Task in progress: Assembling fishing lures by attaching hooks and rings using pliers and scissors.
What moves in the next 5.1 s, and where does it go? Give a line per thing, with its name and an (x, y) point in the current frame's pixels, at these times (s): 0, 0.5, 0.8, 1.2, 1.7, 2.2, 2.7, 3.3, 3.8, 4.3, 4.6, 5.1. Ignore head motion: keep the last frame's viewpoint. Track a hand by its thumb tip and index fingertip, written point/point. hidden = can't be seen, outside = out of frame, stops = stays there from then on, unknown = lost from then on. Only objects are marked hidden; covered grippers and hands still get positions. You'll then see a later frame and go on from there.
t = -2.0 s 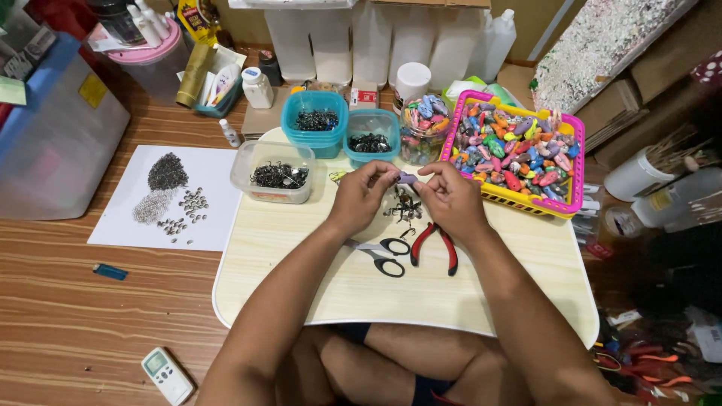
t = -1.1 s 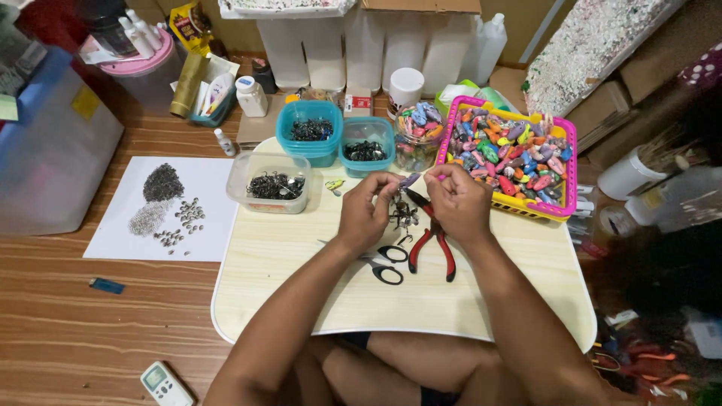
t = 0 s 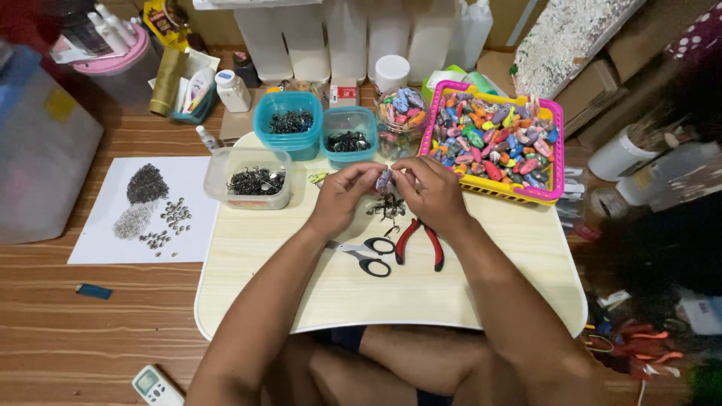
left hand: (374, 174)/(385, 169) (376, 177)/(386, 174) (377, 180)/(386, 177) (381, 180)/(384, 178) (378, 177)/(379, 172) (384, 183)/(382, 173) (380, 180)/(379, 175) (378, 179)/(380, 174) (380, 185)/(383, 177) (381, 189)/(387, 179) (381, 182)/(383, 175) (393, 191)/(380, 178)

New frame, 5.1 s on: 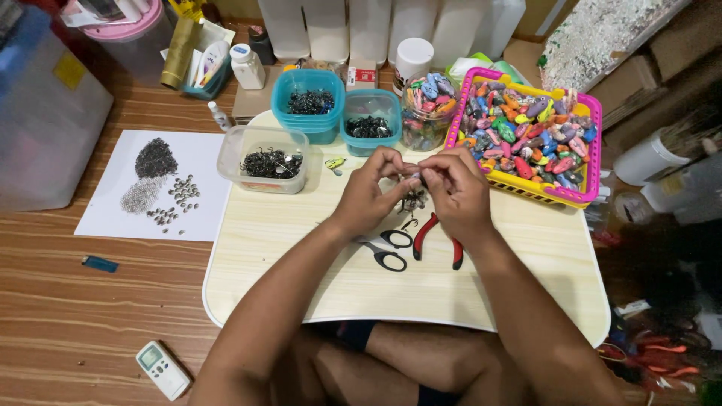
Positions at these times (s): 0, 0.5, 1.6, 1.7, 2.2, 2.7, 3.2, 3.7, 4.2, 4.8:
purple fishing lure: (413, 178) (393, 155) hidden hidden hidden (409, 174) (409, 172) (409, 171) (398, 154) (413, 183)
left hand: (414, 183)/(401, 169) (385, 154)/(381, 143) (415, 185)/(416, 169) (414, 185)/(416, 171) (416, 184)/(417, 172) (415, 183)/(406, 157) (415, 181)/(401, 151) (417, 181)/(405, 152) (394, 161)/(398, 144) (409, 178)/(418, 168)
right hand: (426, 171)/(424, 166) (416, 182)/(416, 178) (426, 176)/(422, 170) (425, 176)/(423, 172) (430, 172)/(425, 169) (429, 172)/(423, 165) (431, 171)/(424, 162) (426, 174)/(422, 162) (416, 173)/(410, 171) (426, 180)/(423, 180)

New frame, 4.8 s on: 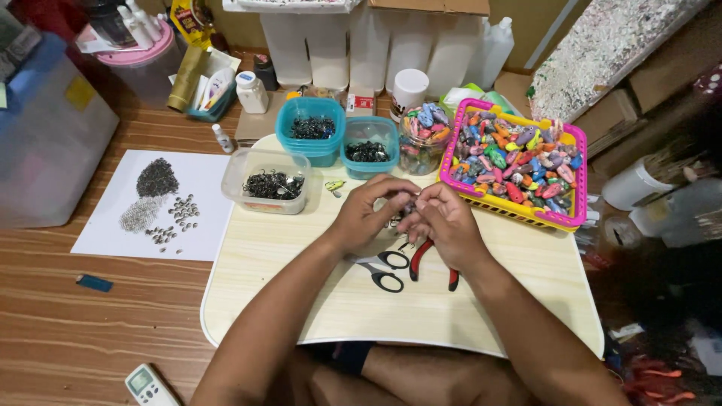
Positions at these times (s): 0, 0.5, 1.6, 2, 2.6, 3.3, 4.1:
left hand: (405, 201)/(414, 191) (401, 200)/(408, 193) (402, 197)/(411, 191) (405, 195)/(406, 189) (407, 195)/(411, 190) (408, 201)/(412, 190) (401, 189)/(406, 175)

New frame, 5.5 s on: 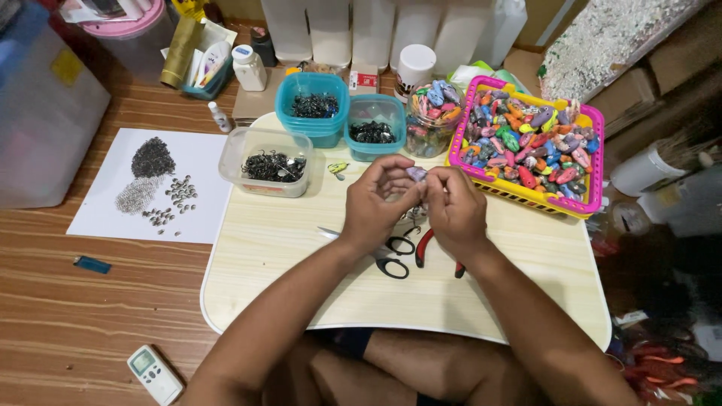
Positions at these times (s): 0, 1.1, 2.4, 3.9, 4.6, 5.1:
purple fishing lure: (416, 174) (418, 181) (422, 183) (403, 171) (406, 184) (407, 186)
red-handled long-nose pliers: hidden hidden hidden (438, 199) (473, 187) (478, 200)
left hand: (420, 188)/(412, 164) (415, 187)/(422, 173) (419, 193)/(424, 173) (414, 190)/(404, 148) (418, 202)/(418, 173) (418, 204)/(418, 178)
right hand: (432, 177)/(431, 177) (436, 192)/(434, 175) (434, 196)/(439, 180) (436, 220)/(458, 211) (465, 201)/(478, 194) (481, 216)/(476, 192)

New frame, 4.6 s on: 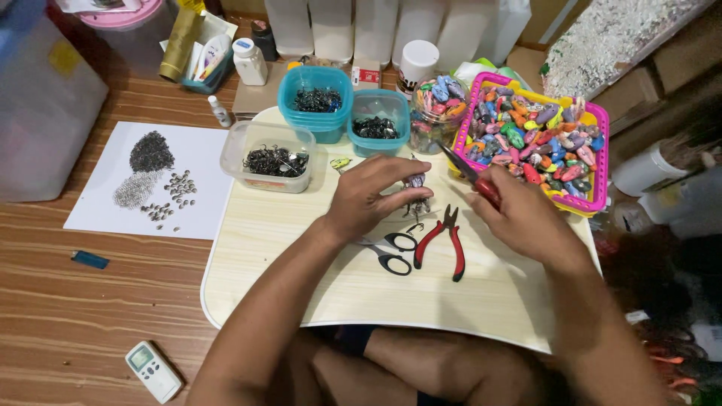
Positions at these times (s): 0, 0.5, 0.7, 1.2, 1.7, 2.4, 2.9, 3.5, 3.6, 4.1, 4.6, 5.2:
purple fishing lure: (414, 179) (415, 182) (416, 182) (414, 184) (416, 185) (409, 185) (407, 168) (422, 169) (422, 167) (427, 172) (426, 182) (432, 177)
red-handled long-nose pliers: (479, 184) (481, 196) (481, 196) (477, 197) (478, 195) (469, 191) (454, 195) (442, 194) (440, 194) hidden hidden hidden
left hand: (426, 198)/(427, 168) (425, 200)/(426, 173) (425, 201)/(426, 175) (426, 204)/(424, 178) (425, 201)/(425, 178) (419, 197)/(414, 177) (416, 185)/(411, 159) (412, 181)/(423, 156) (411, 173)/(423, 154) (422, 183)/(427, 159) (423, 193)/(432, 168) (419, 183)/(425, 162)
right hand: (471, 198)/(484, 191) (487, 214)/(482, 189) (492, 212)/(485, 186) (489, 212)/(483, 185) (485, 211)/(481, 185) (474, 202)/(481, 180) (458, 207)/(466, 197) (442, 208)/(448, 183) (441, 208)/(447, 184) (439, 187)/(445, 169) (439, 195)/(444, 179) (437, 197)/(451, 183)

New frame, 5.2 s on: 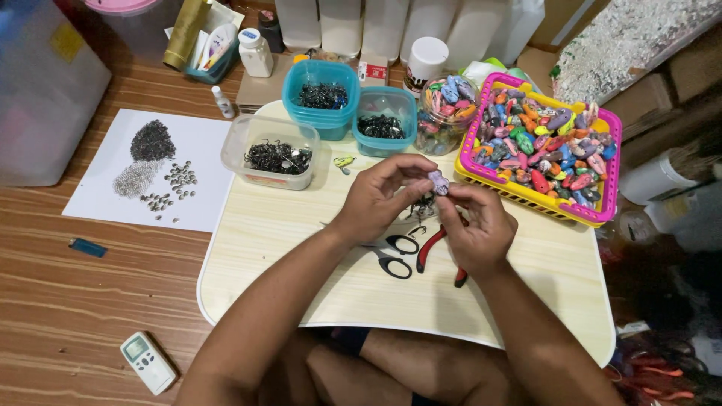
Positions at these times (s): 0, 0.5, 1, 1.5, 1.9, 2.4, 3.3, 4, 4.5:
left hand: (425, 188)/(432, 167) (426, 190)/(435, 171) (427, 187)/(433, 170) (408, 166)/(431, 168) (409, 167)/(431, 169) (424, 185)/(432, 166) (421, 178)/(423, 165) (368, 163)/(374, 153) (398, 187)/(390, 181)
right hand: (442, 203)/(457, 189) (440, 202)/(458, 193) (433, 200)/(453, 195) (427, 204)/(450, 199) (428, 203)/(450, 198) (443, 202)/(453, 186) (436, 199)/(451, 172) (456, 186)/(463, 160) (434, 209)/(431, 195)

